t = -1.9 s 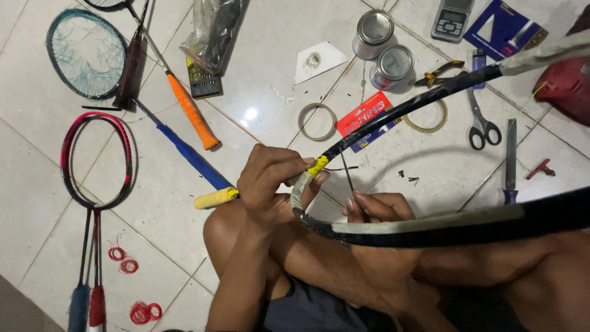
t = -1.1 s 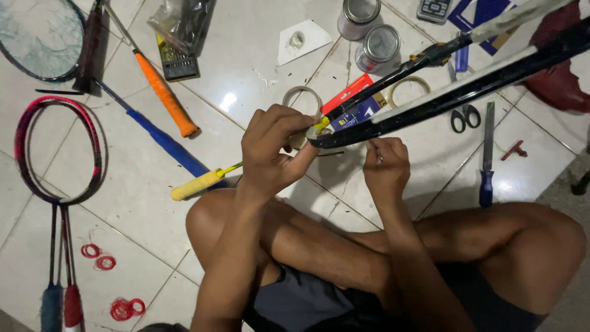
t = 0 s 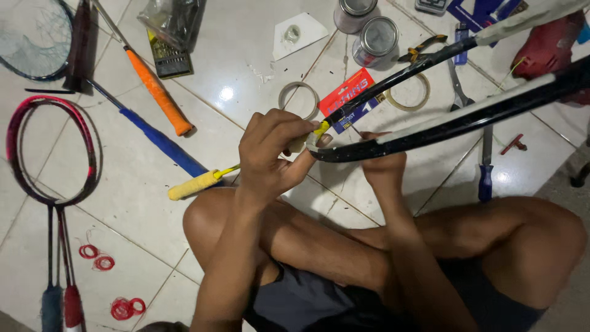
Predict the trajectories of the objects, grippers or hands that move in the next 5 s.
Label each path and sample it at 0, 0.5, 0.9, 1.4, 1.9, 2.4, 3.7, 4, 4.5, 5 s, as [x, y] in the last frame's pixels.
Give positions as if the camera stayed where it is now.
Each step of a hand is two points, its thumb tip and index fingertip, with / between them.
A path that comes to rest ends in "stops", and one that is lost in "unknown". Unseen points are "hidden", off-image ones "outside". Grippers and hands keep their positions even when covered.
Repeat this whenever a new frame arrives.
unstrung black badminton racket with yellow grip: [322, 129] [318, 138] [319, 139] [319, 139] [318, 141] stops
thin metal needle file: [359, 134] [364, 150] [354, 152] [355, 155] [353, 159] [356, 158] [355, 157] [351, 153] [349, 160] [354, 154]
left hand: [324, 134]/[317, 124] [324, 144]/[316, 133] [325, 144]/[315, 134] [324, 145]/[314, 135] [323, 148]/[314, 137] stops
right hand: [360, 138]/[363, 144] [376, 171]/[383, 172] [370, 168]/[371, 171] [369, 169]/[367, 165] [362, 170]/[362, 166] [359, 169]/[364, 167] [357, 170]/[363, 167] [356, 165]/[361, 161] [352, 170]/[359, 164] [362, 168]/[364, 164]

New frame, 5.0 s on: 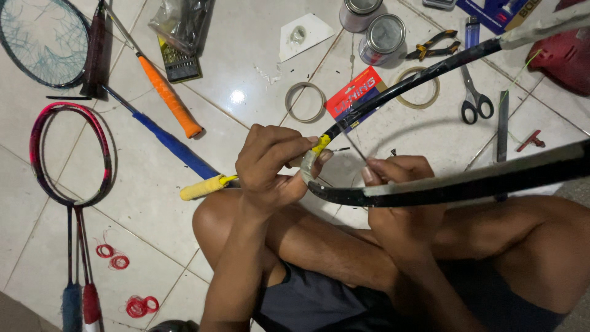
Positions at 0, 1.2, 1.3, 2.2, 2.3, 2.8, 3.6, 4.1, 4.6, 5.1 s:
unstrung black badminton racket with yellow grip: [322, 144] [321, 130] [321, 130] [320, 131] [320, 134] [327, 129] [323, 124] [328, 125] [329, 150] [338, 161]
thin metal needle file: [360, 153] [348, 161] [354, 159] hidden hidden hidden [413, 149] [418, 148] [400, 153] [378, 157]
left hand: [326, 151]/[318, 140] [321, 136]/[315, 125] [322, 138]/[314, 125] [321, 143]/[313, 127] [320, 146]/[314, 127] [327, 132]/[322, 125] [336, 122]/[328, 116] [333, 132]/[324, 123] [332, 158]/[323, 154] [339, 170]/[331, 167]
right hand: [367, 167]/[369, 163] [345, 163]/[352, 159] [349, 160]/[358, 156] [349, 164]/[358, 161] [350, 168]/[359, 166] [442, 156]/[439, 148] [429, 140]/[425, 144] [437, 141]/[431, 145] [413, 170]/[416, 163] [396, 173]/[396, 165]

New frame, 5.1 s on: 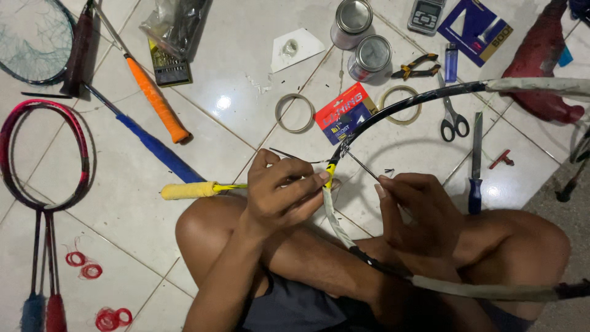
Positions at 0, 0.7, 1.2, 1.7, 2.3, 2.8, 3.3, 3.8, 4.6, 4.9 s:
unstrung black badminton racket with yellow grip: [330, 172] [331, 172] [331, 173] [331, 173] [330, 172] [323, 113] [322, 114] [324, 122] [335, 166] [336, 166]
thin metal needle file: [367, 170] [364, 168] [366, 168] [366, 169] [389, 163] [362, 130] [357, 132] [361, 138] [379, 158] [375, 157]
left hand: [331, 182]/[324, 178] [331, 182]/[323, 179] [328, 182]/[326, 178] [330, 181]/[325, 178] [326, 181]/[327, 177] [323, 120]/[322, 117] [322, 119]/[320, 118] [325, 132]/[320, 130] [336, 175]/[331, 173] [336, 175]/[327, 175]
right hand: [384, 186]/[384, 179] [382, 184]/[380, 179] [383, 184]/[382, 179] [384, 185]/[383, 181] [395, 178]/[399, 170] [376, 133]/[374, 132] [376, 137]/[368, 139] [371, 142]/[368, 141] [401, 168]/[400, 164] [397, 166]/[394, 164]

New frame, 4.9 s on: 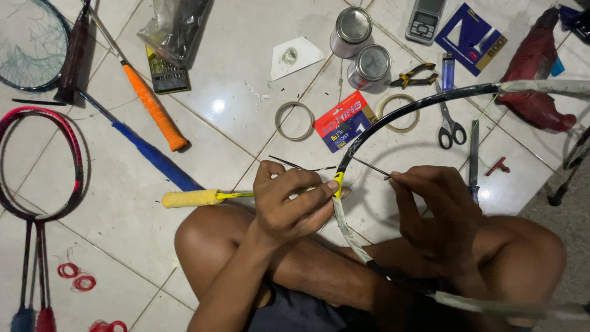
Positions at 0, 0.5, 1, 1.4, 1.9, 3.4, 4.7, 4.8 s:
unstrung black badminton racket with yellow grip: [339, 180] [338, 180] [340, 180] [342, 184] [343, 186] [351, 190] stops
thin metal needle file: [377, 170] [381, 168] [375, 171] [379, 170] [381, 175] [387, 179] [386, 183] [386, 176]
left hand: [340, 188]/[331, 189] [339, 189]/[331, 188] [337, 191]/[338, 190] [340, 191]/[337, 192] [343, 193]/[338, 193] [351, 201]/[346, 201] [350, 199]/[345, 203] [348, 196]/[343, 201]
right hand: [399, 178]/[397, 176] [403, 176]/[405, 177] [399, 180]/[394, 180] [404, 177]/[403, 177] [406, 181]/[406, 184] [418, 211]/[412, 190] [406, 196]/[407, 192] [402, 188]/[405, 186]

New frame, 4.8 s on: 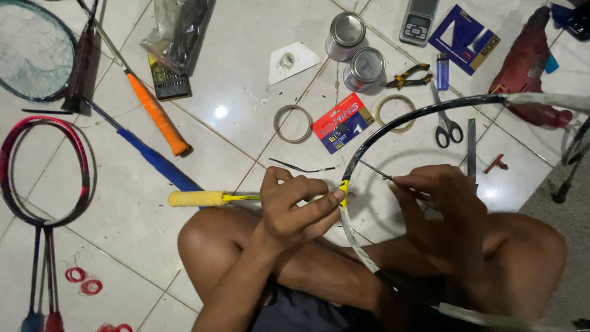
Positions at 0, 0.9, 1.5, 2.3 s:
unstrung black badminton racket with yellow grip: [344, 188] [336, 157] [333, 147] [334, 148]
thin metal needle file: [381, 173] [365, 159] [349, 160] [354, 154]
left hand: [343, 194]/[338, 198] [335, 163]/[331, 158] [339, 154]/[328, 143] [342, 155]/[330, 144]
right hand: [397, 185]/[398, 182] [371, 172]/[377, 170] [362, 182]/[365, 180] [353, 175]/[357, 176]

